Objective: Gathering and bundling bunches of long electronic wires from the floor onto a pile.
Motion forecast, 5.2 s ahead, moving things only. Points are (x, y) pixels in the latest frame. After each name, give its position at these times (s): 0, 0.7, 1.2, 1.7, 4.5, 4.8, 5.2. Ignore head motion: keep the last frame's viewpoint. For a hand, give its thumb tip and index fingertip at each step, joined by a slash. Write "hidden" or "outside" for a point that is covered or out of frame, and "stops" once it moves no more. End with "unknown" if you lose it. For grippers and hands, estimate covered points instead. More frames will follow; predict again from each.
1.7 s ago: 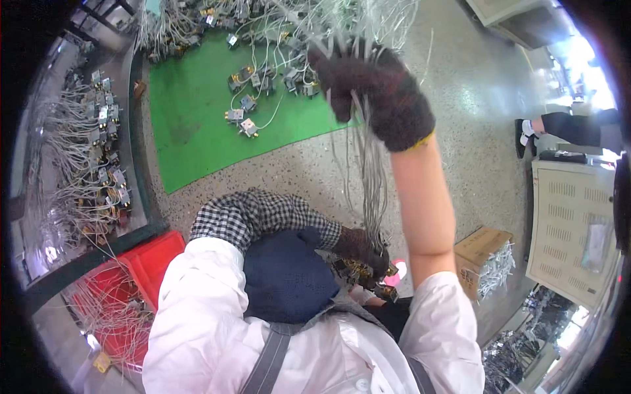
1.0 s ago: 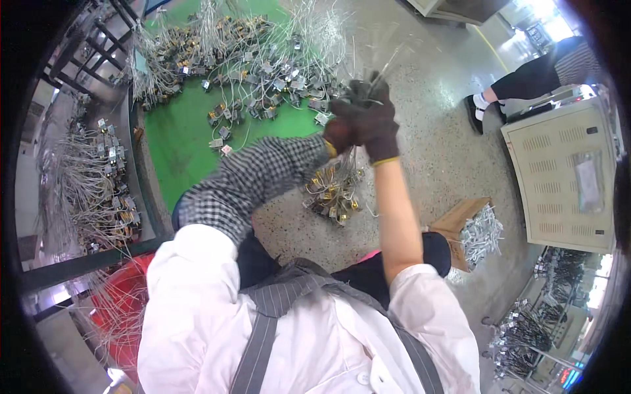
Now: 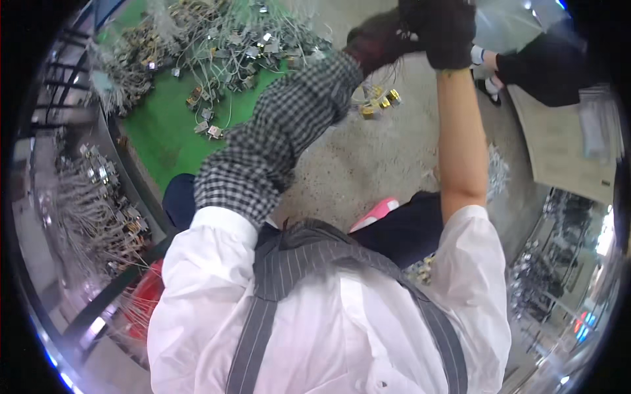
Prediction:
bundle of long wires with metal thermostats: (394, 64) (390, 88) (414, 69) (384, 90) (439, 120) (390, 95) (386, 92)
left hand: (427, 50)/(429, 16) (416, 80)/(426, 56) (424, 77)/(418, 75) (433, 73)/(428, 63) (439, 107)/(445, 108) (407, 97)/(407, 94) (397, 91)/(396, 92)
right hand: outside (399, 39)/(392, 25) (456, 12)/outside (406, 35)/(375, 9) (496, 32)/(497, 20) (478, 149)/(490, 144) (433, 205)/(431, 213)

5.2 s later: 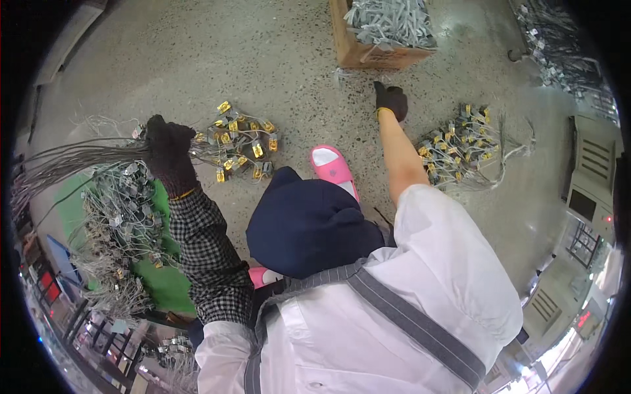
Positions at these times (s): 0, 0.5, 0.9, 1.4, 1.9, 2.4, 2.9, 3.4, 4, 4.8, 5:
bundle of long wires with metal thermostats: (163, 148) (163, 149) (171, 137) (169, 134) (159, 139) (149, 146) (157, 115) (175, 102) (180, 118) (170, 114) (198, 104)
white tie strip: hidden (255, 80) (199, 114) (186, 111) (170, 121) (185, 87) (200, 95) (193, 133) (148, 125) (185, 97) (204, 112)
left hand: (164, 131)/(168, 128) (189, 118)/(184, 106) (199, 126)/(192, 106) (188, 121)/(189, 110) (176, 119)/(184, 112) (157, 124)/(168, 125) (166, 98)/(157, 98) (158, 111)/(188, 89) (143, 117)/(187, 103) (184, 116)/(176, 109) (205, 110)/(189, 106)
right hand: (381, 86)/(390, 92) (258, 67)/(251, 78) (202, 106)/(208, 115) (180, 92)/(192, 96) (169, 104)/(179, 105) (207, 19)/(203, 15) (248, 109)/(228, 113) (139, 58)/(154, 61) (121, 137)/(133, 134) (193, 62)/(186, 68) (216, 115)/(222, 136)

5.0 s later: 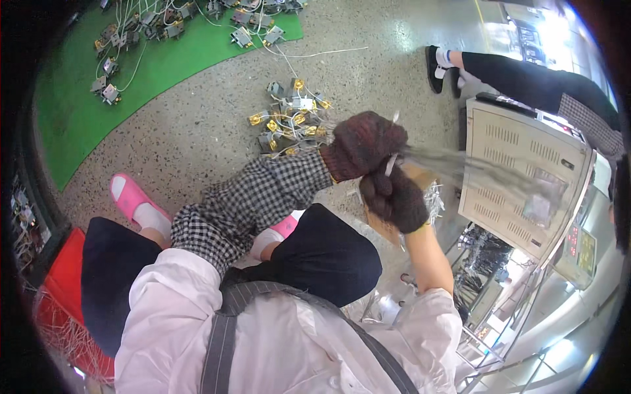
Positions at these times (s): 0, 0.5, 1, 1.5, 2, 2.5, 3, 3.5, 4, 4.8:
bundle of long wires with metal thermostats: (399, 153) (393, 158) (393, 162) (398, 161) (396, 161) (389, 158) (402, 157) (382, 155) (386, 148) (369, 156)
white tie strip: (392, 158) (391, 149) (387, 156) (390, 155) (387, 157) (381, 148) hidden hidden hidden hidden
left hand: (392, 157)/(397, 140) (370, 111)/(396, 112) (390, 143)/(397, 113) (394, 177)/(402, 130) (389, 175)/(406, 133) (377, 148)/(392, 141) (378, 123)/(393, 100) (366, 134)/(371, 128) (367, 104)/(373, 113) (363, 134)/(375, 129)
right hand: (386, 165)/(376, 178) (401, 148)/(392, 138) (393, 141)/(386, 135) (416, 167)/(401, 159) (411, 163)/(409, 153) (396, 153)/(391, 143) (376, 147)/(363, 128) (369, 145)/(369, 135) (381, 133)/(379, 109) (372, 138)/(379, 133)

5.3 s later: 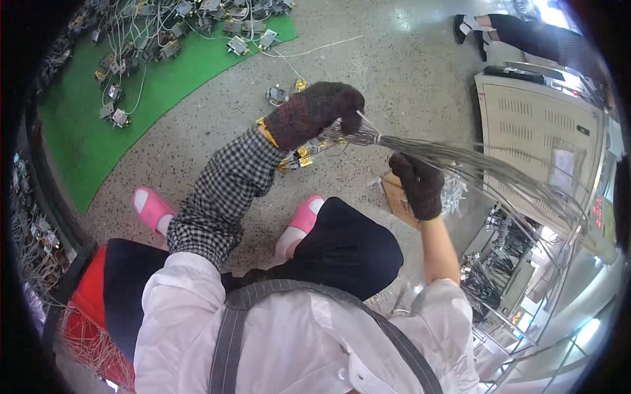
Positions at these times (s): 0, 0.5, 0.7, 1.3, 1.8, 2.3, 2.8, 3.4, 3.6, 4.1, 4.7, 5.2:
bundle of long wires with metal thermostats: (394, 143) (402, 139) (391, 142) (396, 137) (399, 134) (399, 135) (397, 137) (398, 137) (399, 139) (406, 138) (401, 136) (389, 120)
white tie strip: (377, 136) (380, 134) (381, 134) (385, 132) (385, 130) (386, 132) (385, 133) (387, 133) (388, 134) (391, 135) (388, 134) (377, 123)
left hand: (358, 103)/(367, 106) (390, 128)/(413, 113) (385, 129)/(386, 120) (376, 109)/(378, 102) (375, 92)/(374, 108) (389, 118)/(384, 116) (385, 115)/(389, 112) (381, 107)/(382, 108) (382, 111)/(384, 110) (380, 96)/(382, 92) (364, 105)/(382, 95) (369, 148)/(372, 126)
right hand: (397, 162)/(396, 153) (408, 131)/(407, 108) (401, 124)/(392, 102) (402, 112)/(389, 97) (395, 100)/(392, 96) (408, 104)/(400, 106) (397, 114)/(395, 107) (392, 93)/(390, 104) (385, 92)/(382, 97) (396, 107)/(406, 104) (406, 130)/(412, 124) (514, 154)/(498, 111)

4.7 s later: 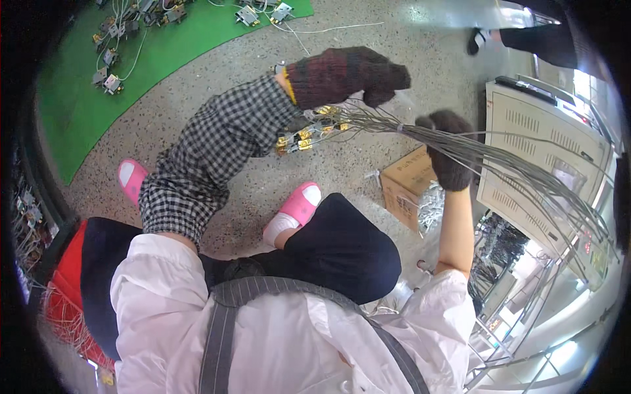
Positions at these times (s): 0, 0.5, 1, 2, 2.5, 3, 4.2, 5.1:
bundle of long wires with metal thermostats: (414, 131) (408, 112) (376, 158) (376, 257) hidden hidden hidden hidden
white tie strip: (400, 127) (395, 113) hidden hidden hidden hidden hidden hidden
smaller bunch of wires with metal thermostats: hidden hidden hidden hidden (198, 28) (185, 15) (172, 46) (69, 140)
left hand: (385, 93)/(405, 85) (378, 139)/(383, 116) (412, 220)/(401, 192) (211, 126)/(198, 118) (192, 36)/(181, 34) (186, 4)/(181, 5) (189, 50)/(190, 54) (88, 160)/(83, 157)
right hand: (420, 126)/(426, 120) (538, 172)/(530, 125) (438, 141)/(432, 135) (429, 224)/(429, 217) (318, 96)/(317, 77) (205, 22)/(233, 22) (158, 90)/(172, 63) (174, 5)/outside

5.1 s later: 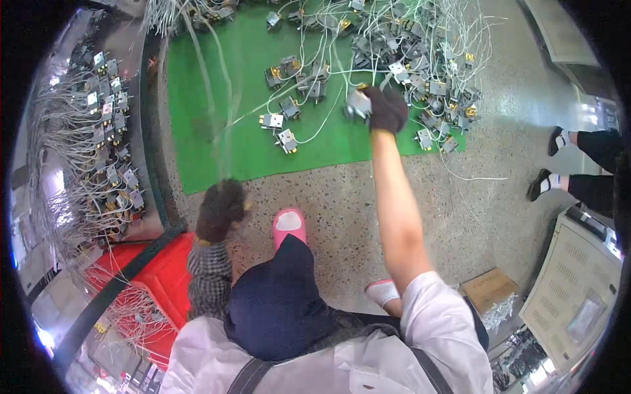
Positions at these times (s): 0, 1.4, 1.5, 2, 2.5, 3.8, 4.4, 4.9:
smaller bunch of wires with metal thermostats: (225, 172) (372, 165) (371, 159) (373, 153) (374, 156) (365, 153) (362, 156) (375, 154)
left hand: (240, 201)/(236, 196) (369, 177)/(357, 166) (357, 141)/(346, 122) (374, 205)/(359, 196) (322, 82)/(307, 71) (332, 155)/(339, 128) (352, 183)/(340, 156) (320, 85)/(315, 77)
right hand: (361, 91)/(375, 90) (357, 150)/(365, 143) (369, 141)/(366, 147) (365, 145)/(365, 150) (365, 139)/(369, 150) (361, 135)/(361, 136) (361, 140)/(355, 143) (367, 140)/(368, 148)

